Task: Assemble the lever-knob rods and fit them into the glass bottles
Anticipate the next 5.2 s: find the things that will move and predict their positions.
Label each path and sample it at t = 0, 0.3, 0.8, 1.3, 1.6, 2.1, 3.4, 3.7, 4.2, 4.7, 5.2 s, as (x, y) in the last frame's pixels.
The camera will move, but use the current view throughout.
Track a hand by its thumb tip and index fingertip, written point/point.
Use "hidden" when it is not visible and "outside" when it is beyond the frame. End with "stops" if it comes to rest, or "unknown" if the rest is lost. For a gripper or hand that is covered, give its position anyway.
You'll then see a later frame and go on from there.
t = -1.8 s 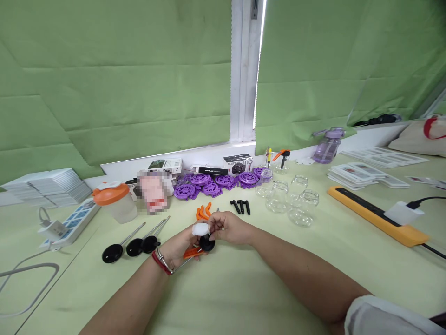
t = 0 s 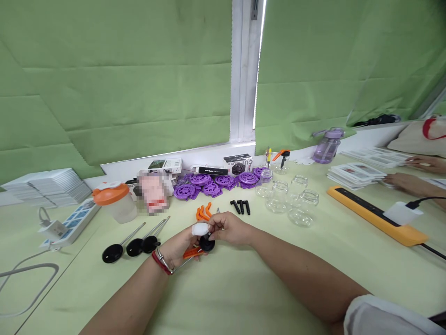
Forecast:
black knob rod with orange lever: (205, 243) (205, 243) (206, 242) (205, 241) (206, 223) (204, 220) (172, 234) (172, 234) (184, 231) stops
black knob with metal rod: (151, 244) (151, 244) (151, 244) (151, 244) (151, 244) (151, 244) (152, 248) (149, 242) (199, 231) (184, 219) (184, 219)
left hand: (208, 227)/(215, 228) (208, 227)/(215, 229) (208, 225)/(216, 230) (207, 224)/(213, 233) (220, 240)/(209, 212) (217, 242)/(202, 206) (159, 240)/(158, 238) (156, 233)/(155, 232) (205, 229)/(207, 221) (187, 210)/(188, 211) (186, 209)/(187, 213)
right hand: (207, 242)/(210, 234) (207, 241)/(210, 234) (206, 240)/(210, 234) (207, 238)/(210, 229) (208, 221)/(215, 236) (206, 230)/(212, 236) (194, 237)/(193, 236) (191, 240)/(190, 234) (213, 204)/(215, 211) (212, 211)/(214, 215) (210, 218)/(213, 218)

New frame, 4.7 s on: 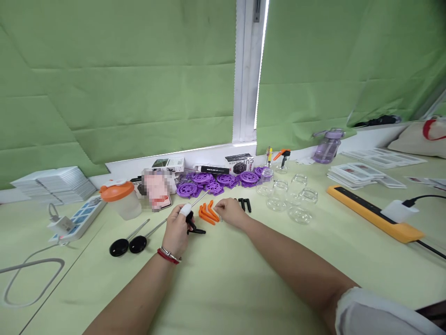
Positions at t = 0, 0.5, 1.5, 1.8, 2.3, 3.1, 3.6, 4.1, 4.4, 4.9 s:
black knob with metal rod: (188, 215) (187, 216) (202, 216) (202, 216) (205, 216) (208, 218) (210, 219) (213, 222) (213, 223) (217, 225)
orange plastic lever: (212, 210) (210, 208) (237, 203) (236, 205) (235, 206) (230, 211) (229, 213) (229, 215) (228, 216) (226, 220)
left hand: (191, 207)/(192, 208) (189, 206)/(190, 210) (211, 215)/(207, 210) (211, 215)/(208, 209) (214, 215)/(211, 211) (219, 219)/(211, 208) (220, 222)/(214, 212) (223, 226)/(217, 213) (224, 227)/(218, 214) (228, 231)/(222, 218)
right hand: (214, 208)/(216, 213) (212, 215)/(215, 216) (241, 206)/(243, 213) (239, 208)/(240, 214) (239, 210)/(240, 216) (236, 216)/(237, 221) (236, 216)/(237, 223) (236, 218)/(237, 225) (235, 218)/(235, 226) (233, 222)/(234, 228)

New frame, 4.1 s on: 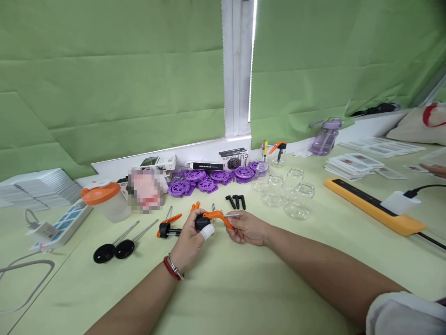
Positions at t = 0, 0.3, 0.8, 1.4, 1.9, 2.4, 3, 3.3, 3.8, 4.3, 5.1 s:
black knob with metal rod: (202, 222) (203, 224) (206, 226) (206, 229) (206, 232) (194, 225) (189, 223) (189, 223) (190, 223) (191, 224) (217, 239)
orange plastic lever: (220, 215) (220, 215) (218, 220) (218, 222) (217, 225) (203, 217) (199, 215) (198, 215) (199, 216) (200, 215) (226, 232)
small metal spring: hidden hidden hidden hidden hidden hidden hidden hidden hidden (225, 202) (216, 208)
left hand: (214, 227)/(208, 213) (215, 228)/(208, 213) (219, 232)/(213, 217) (198, 214)/(211, 213) (203, 216)/(212, 216) (192, 210)/(200, 210) (186, 209)/(193, 210) (186, 209)/(193, 211) (188, 210)/(194, 211) (188, 210)/(195, 211) (213, 223)/(221, 228)
right hand: (227, 218)/(229, 225) (227, 218)/(228, 225) (224, 222)/(226, 228) (223, 224)/(225, 230) (222, 226)/(225, 231) (225, 222)/(223, 224) (217, 216)/(216, 218) (219, 219)/(219, 221) (220, 219)/(219, 221) (228, 205)/(223, 205) (217, 205)/(215, 204)

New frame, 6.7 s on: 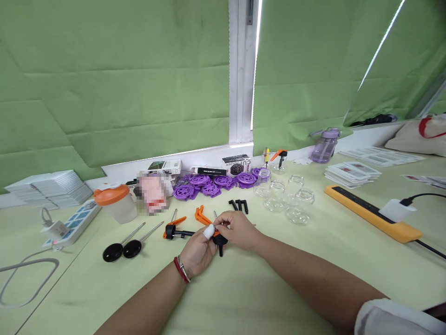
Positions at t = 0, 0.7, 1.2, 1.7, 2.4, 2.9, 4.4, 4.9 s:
black knob with metal rod: (220, 239) (219, 240) (217, 238) (215, 236) (206, 227) (200, 223) stops
orange plastic lever: (217, 233) hidden hidden (218, 222) (204, 213) (187, 217) (203, 216) (203, 216)
black plastic pump tube: (245, 206) (245, 206) (245, 206) (246, 204) (247, 201) (228, 215) (223, 226) (222, 227)
left hand: (217, 225)/(221, 227) (218, 228)/(224, 227) (235, 248)/(234, 239) (223, 231)/(224, 228) (207, 218)/(208, 220) (203, 214)/(205, 215) (212, 229)/(207, 220) (212, 229)/(207, 220)
right hand: (219, 227)/(213, 229) (225, 245)/(215, 240) (224, 254)/(215, 249) (229, 227)/(220, 219) (251, 207)/(249, 205) (234, 218)/(226, 217) (229, 228)/(222, 230) (229, 230)/(221, 231)

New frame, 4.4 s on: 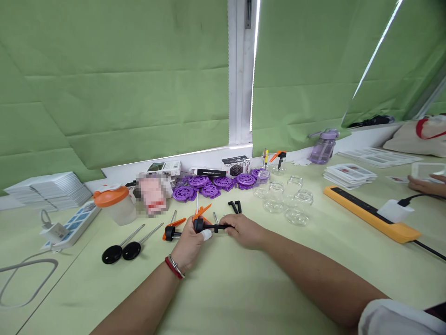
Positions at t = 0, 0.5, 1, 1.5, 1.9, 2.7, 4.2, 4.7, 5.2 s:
black knob with metal rod: (199, 225) (199, 225) (198, 222) (197, 216) (202, 215) (204, 218) (209, 221) stops
black plastic pump tube: (222, 227) (222, 228) (216, 231) (211, 231) (214, 235) (217, 242) (220, 249) stops
left hand: (212, 231)/(207, 222) (212, 230)/(207, 221) (204, 228)/(196, 213) (212, 230)/(198, 207) (223, 249)/(199, 202) (224, 254)/(203, 205) (220, 253)/(221, 216) stops
right hand: (228, 229)/(222, 231) (228, 231)/(220, 233) (223, 235)/(208, 229) (213, 240)/(205, 230) (212, 238)/(207, 232) (214, 236)/(210, 237) (215, 244)/(212, 232) (214, 244)/(211, 231) (213, 241)/(213, 224)

